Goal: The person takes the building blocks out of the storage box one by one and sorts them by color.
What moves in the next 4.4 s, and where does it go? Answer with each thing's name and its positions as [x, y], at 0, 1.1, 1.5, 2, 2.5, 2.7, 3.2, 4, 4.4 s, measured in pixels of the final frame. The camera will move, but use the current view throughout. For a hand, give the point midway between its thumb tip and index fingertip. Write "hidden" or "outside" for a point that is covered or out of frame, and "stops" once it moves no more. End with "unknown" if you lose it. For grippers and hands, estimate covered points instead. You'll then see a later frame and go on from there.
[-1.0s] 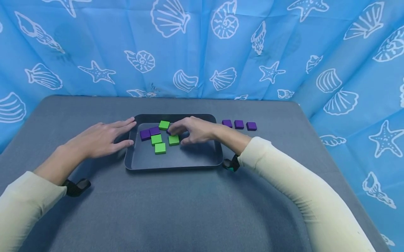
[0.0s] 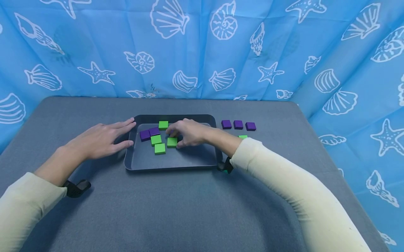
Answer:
green square block: [172, 142] [208, 128] [230, 127] [249, 132] [257, 136] stops
right hand: [175, 140] [211, 127] [234, 126] [253, 132] [262, 135] [262, 136] [262, 138] [251, 125] [216, 119]

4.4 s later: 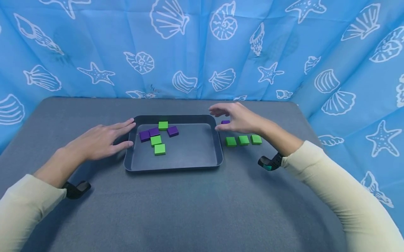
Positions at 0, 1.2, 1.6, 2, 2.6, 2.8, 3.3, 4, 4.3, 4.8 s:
purple square block: [172, 131] [172, 131] [172, 131] [172, 132] [172, 132] [176, 130] [198, 123] [240, 120] [253, 122] [262, 125]
right hand: [216, 120] [180, 127] [178, 128] [177, 129] [177, 129] [181, 127] [203, 120] [247, 118] [260, 121] [268, 124]

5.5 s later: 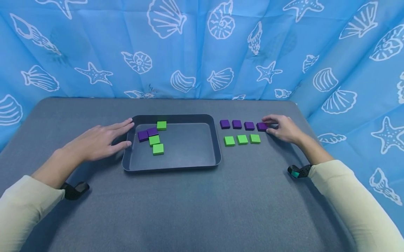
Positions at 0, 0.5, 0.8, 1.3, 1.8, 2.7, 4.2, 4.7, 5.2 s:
green square block: [162, 125] [162, 125] [162, 125] [162, 125] [162, 125] [161, 126] [166, 129] [191, 133] [222, 132]
right hand: [269, 125] [256, 116] [233, 113] [199, 115] [179, 121] [168, 126] [170, 126] [195, 132] [226, 130]

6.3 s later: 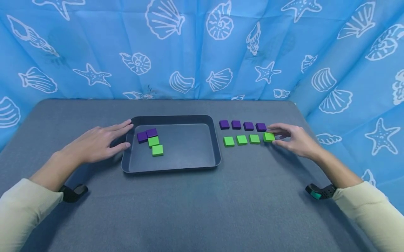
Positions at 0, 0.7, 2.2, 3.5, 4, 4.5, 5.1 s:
green square block: [158, 150] [158, 150] [158, 150] [157, 150] [157, 149] [166, 146] [195, 143]
right hand: [275, 136] [273, 139] [194, 135] [158, 147] [160, 146] [169, 143] [199, 140]

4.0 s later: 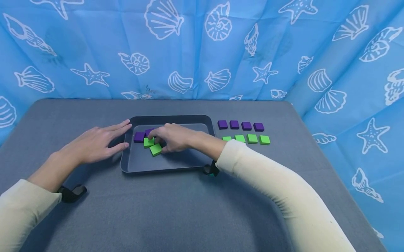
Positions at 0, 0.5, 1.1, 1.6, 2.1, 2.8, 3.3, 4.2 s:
green square block: [156, 149] [165, 146] [194, 143] [217, 137] [240, 132] [271, 136] [276, 140] [276, 140]
right hand: [158, 146] [168, 143] [198, 139] [222, 135] [246, 130] [277, 135] [283, 138] [276, 132]

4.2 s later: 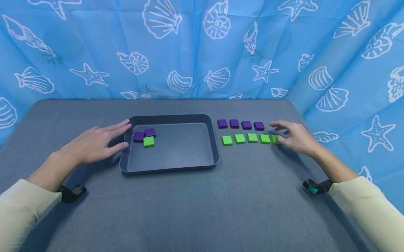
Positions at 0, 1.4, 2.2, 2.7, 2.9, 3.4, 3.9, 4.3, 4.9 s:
purple square block: [150, 132] [150, 132] [150, 132] [150, 132] [150, 131] [163, 128] [193, 128] [221, 126] [253, 122]
right hand: [276, 131] [173, 123] [158, 129] [153, 129] [154, 129] [168, 124] [198, 125] [226, 123] [259, 121]

